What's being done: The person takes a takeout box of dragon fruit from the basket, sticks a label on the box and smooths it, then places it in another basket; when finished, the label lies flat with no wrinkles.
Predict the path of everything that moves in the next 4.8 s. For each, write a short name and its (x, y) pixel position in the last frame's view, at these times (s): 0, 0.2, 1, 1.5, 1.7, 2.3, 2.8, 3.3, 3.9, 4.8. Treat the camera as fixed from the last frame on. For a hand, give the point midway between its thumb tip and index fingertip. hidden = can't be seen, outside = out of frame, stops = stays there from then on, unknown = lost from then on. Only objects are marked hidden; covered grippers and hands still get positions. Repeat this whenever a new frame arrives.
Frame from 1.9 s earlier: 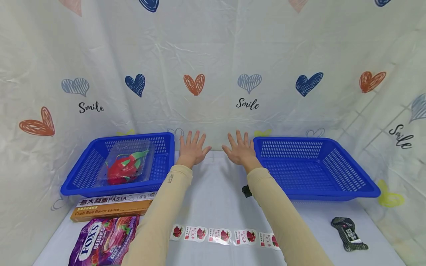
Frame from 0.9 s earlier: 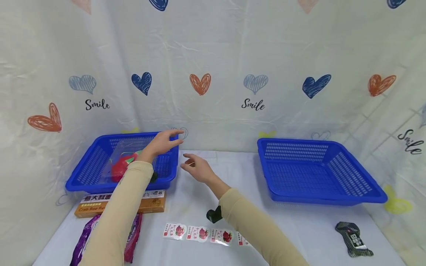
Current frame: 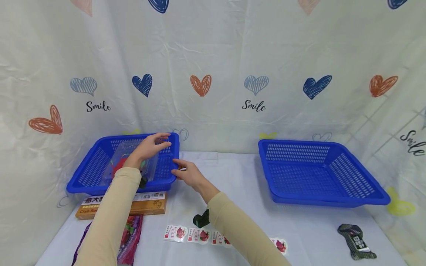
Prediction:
clear takeout box of dragon fruit: (130, 163) (130, 163) (130, 163) (133, 164) (134, 163) (141, 164) (141, 164) (142, 164) (143, 163) (148, 158)
left hand: (175, 140) (174, 140) (142, 147) (127, 157) (126, 157) (135, 157) (135, 158) (136, 159) (136, 158) (140, 152)

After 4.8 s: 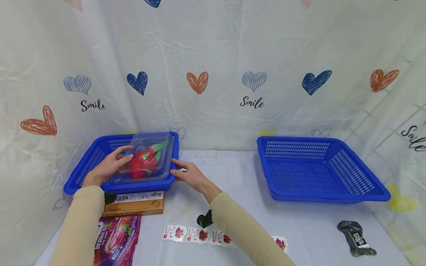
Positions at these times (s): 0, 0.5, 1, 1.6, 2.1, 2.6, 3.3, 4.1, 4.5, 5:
clear takeout box of dragon fruit: (145, 158) (148, 154) (147, 150) (157, 145) (170, 145) (179, 146) (191, 145) (204, 151) (207, 157) (216, 165)
left hand: (137, 151) (138, 145) (137, 140) (149, 132) (162, 132) (172, 134) (181, 135) (191, 141) (195, 151) (205, 161)
right hand: (176, 165) (177, 165) (191, 158) (201, 145) (205, 142) (205, 145) (212, 146) (229, 152) (234, 158) (241, 164)

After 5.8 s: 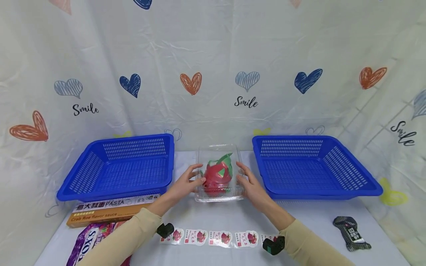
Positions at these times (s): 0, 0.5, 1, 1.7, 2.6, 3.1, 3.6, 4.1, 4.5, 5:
left hand: (209, 172) (211, 169) (211, 169) (211, 169) (204, 174) (196, 199) (217, 217) (248, 233) (257, 238) (255, 237)
right hand: (242, 169) (242, 169) (243, 169) (242, 169) (247, 168) (258, 187) (272, 208) (284, 230) (283, 239) (282, 242)

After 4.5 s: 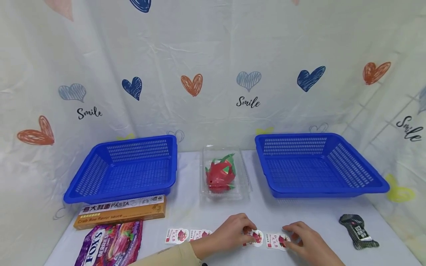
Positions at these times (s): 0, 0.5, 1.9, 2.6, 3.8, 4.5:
dragon fruit sticker label: (277, 241) (278, 241) (277, 243) (277, 243) (276, 229) (269, 228)
left hand: (262, 237) (260, 236) (259, 236) (259, 237) (260, 232) (268, 224)
right hand: (288, 239) (287, 241) (287, 241) (290, 242) (283, 222) (273, 218)

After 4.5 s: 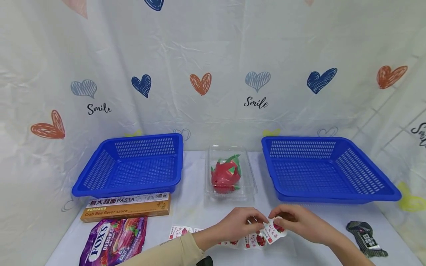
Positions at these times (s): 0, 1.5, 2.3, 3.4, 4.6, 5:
dragon fruit sticker label: (275, 231) (261, 196) (248, 171) (238, 165) (231, 160) (230, 161)
left hand: (272, 226) (263, 197) (253, 173) (242, 166) (236, 158) (234, 160)
right hand: (278, 221) (272, 186) (258, 171) (246, 164) (240, 159) (239, 160)

